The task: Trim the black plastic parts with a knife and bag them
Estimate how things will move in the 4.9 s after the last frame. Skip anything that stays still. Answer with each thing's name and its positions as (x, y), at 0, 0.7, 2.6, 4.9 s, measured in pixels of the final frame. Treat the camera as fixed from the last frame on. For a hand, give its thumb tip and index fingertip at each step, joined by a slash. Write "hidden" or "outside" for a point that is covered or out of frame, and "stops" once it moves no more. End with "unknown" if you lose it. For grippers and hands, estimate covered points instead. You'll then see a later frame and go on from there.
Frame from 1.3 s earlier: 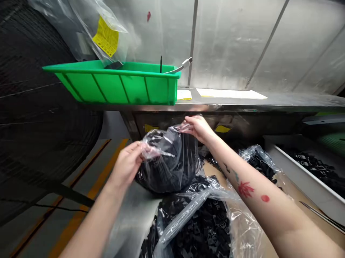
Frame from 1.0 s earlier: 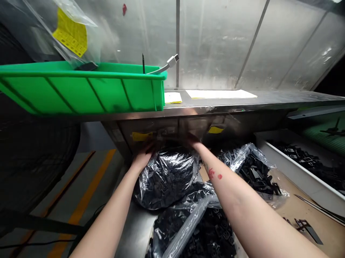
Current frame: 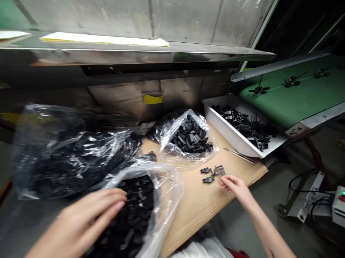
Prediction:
black plastic sprue: (217, 171) hidden (239, 142) hidden
flat black plastic lever: (222, 171) (211, 168) (215, 167) (215, 167)
left hand: (117, 214)/(129, 204) (205, 185)/(201, 174) (214, 189)/(213, 187) unknown
right hand: (224, 179)/(222, 182) (203, 177)/(199, 173) (242, 128)/(241, 134) (318, 179)/(314, 183)

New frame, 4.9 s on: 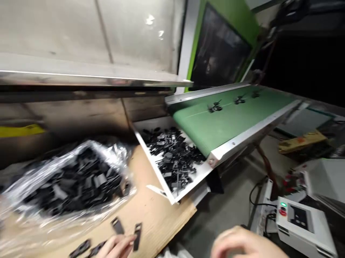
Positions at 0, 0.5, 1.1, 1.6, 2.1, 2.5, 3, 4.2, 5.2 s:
utility knife: (158, 191) (159, 205) (137, 244) outside outside hidden outside hidden hidden
right hand: (212, 255)/outside (152, 208)/(154, 199) (145, 235)/(146, 227) outside outside outside outside outside outside

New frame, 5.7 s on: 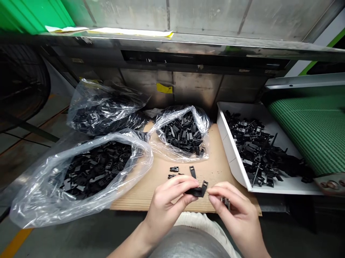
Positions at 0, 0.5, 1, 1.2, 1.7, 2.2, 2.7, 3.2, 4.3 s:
utility knife: (225, 202) (228, 203) (225, 201) (218, 193) (248, 209) (239, 202) (228, 191) (221, 198) (217, 206)
black plastic clip: (195, 192) (198, 195) (203, 197) (195, 194) (189, 202) (190, 206) (174, 176) hidden hidden
black plastic clip: (181, 175) (181, 175) (181, 175) (181, 175) (181, 175) (181, 175) (181, 175) (181, 175) (194, 192)
left hand: (194, 196)/(202, 188) (200, 200)/(207, 191) (205, 210)/(208, 195) (193, 207)/(203, 193) (190, 200)/(196, 209) (194, 204)/(199, 216) (162, 175)/(167, 172) (178, 178)/(182, 175) (199, 199)/(202, 197)
right hand: (213, 199)/(206, 197) (215, 197)/(213, 204) (205, 199)/(201, 189) (215, 201)/(205, 180) (215, 215)/(206, 208) (214, 221)/(205, 211) (215, 192)/(210, 180) (209, 195)/(208, 188) (211, 202)/(203, 194)

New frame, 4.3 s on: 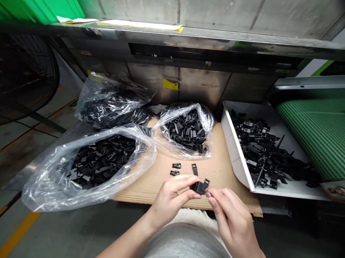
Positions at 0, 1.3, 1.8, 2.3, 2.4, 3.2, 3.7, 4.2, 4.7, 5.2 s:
utility knife: (220, 203) (226, 198) (226, 194) (226, 198) (226, 199) (237, 218) (232, 211) (226, 208) (233, 215) (233, 217)
black plastic clip: (198, 188) (206, 185) (197, 182) (196, 186) (197, 187) (197, 193) (205, 195) (205, 198) (207, 201) (204, 202)
left hand: (202, 195)/(205, 193) (206, 190)/(212, 184) (199, 185)/(205, 180) (201, 190)/(209, 186) (201, 191)/(209, 187) (196, 195)/(206, 187) (198, 195)/(210, 192) (199, 197)/(210, 192) (196, 198)/(212, 197) (196, 198)/(210, 198)
right hand: (214, 199)/(205, 191) (212, 177)/(212, 185) (217, 194)/(209, 185) (215, 195)/(209, 188) (215, 195)/(209, 188) (223, 201)/(214, 207) (214, 200)/(212, 206) (213, 194)/(208, 192) (221, 205)/(211, 207) (223, 207)/(214, 214)

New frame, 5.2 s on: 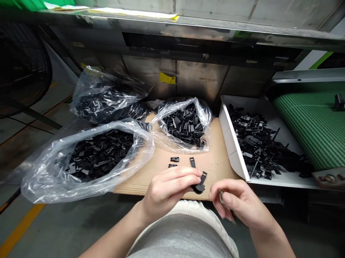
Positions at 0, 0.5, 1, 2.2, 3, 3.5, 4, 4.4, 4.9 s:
utility knife: (225, 202) (219, 200) (215, 202) (216, 203) (221, 186) (212, 186) (213, 200) (218, 194) (216, 191)
black plastic clip: (198, 188) (197, 185) (197, 194) (197, 199) (191, 180) (188, 179) (94, 154) hidden hidden
black plastic clip: (172, 166) (172, 166) (172, 166) (172, 166) (172, 166) (172, 166) (172, 166) (173, 166) (193, 172)
left hand: (191, 186)/(204, 185) (188, 187)/(204, 184) (191, 192)/(205, 191) (192, 194)/(205, 192) (189, 180)/(199, 176) (187, 179)/(195, 175) (101, 151)/(102, 146) (174, 167)/(176, 165) (192, 179)/(198, 173)
right hand: (216, 193)/(208, 200) (206, 174)/(203, 178) (205, 190)/(206, 206) (204, 199)/(209, 218) (206, 181)/(203, 188) (200, 182)/(193, 182) (215, 177)/(211, 175) (210, 183)/(206, 185) (207, 190)/(201, 181)

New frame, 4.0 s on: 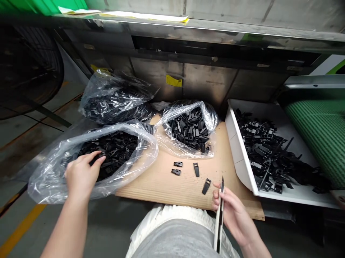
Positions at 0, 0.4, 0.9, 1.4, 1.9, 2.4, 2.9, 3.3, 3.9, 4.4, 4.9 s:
utility knife: (219, 215) (225, 209) (224, 207) (228, 206) (225, 206) (230, 213) (215, 219) (240, 207) (229, 211) (233, 208) (231, 212)
black plastic clip: (176, 172) (178, 173) (201, 187) (205, 195) (206, 186) (219, 193) (205, 190) (200, 196) (205, 204) (204, 194) (209, 199)
left hand: (106, 154)/(107, 149) (177, 173)/(180, 171) (198, 192)/(204, 185) (203, 198)/(211, 194) (203, 192)/(209, 184) (213, 209)/(215, 185) (207, 194)/(210, 185) (204, 199)/(204, 180) (204, 201)/(210, 196) (203, 198)/(209, 191) (205, 200)/(213, 193)
right hand: (222, 190)/(218, 186) (217, 196)/(212, 196) (214, 205)/(207, 194) (225, 202)/(215, 194) (214, 200)/(208, 198) (226, 194)/(218, 186) (210, 200)/(208, 192) (222, 210)/(211, 190) (213, 206)/(209, 193) (230, 210)/(219, 199) (219, 207)/(213, 219)

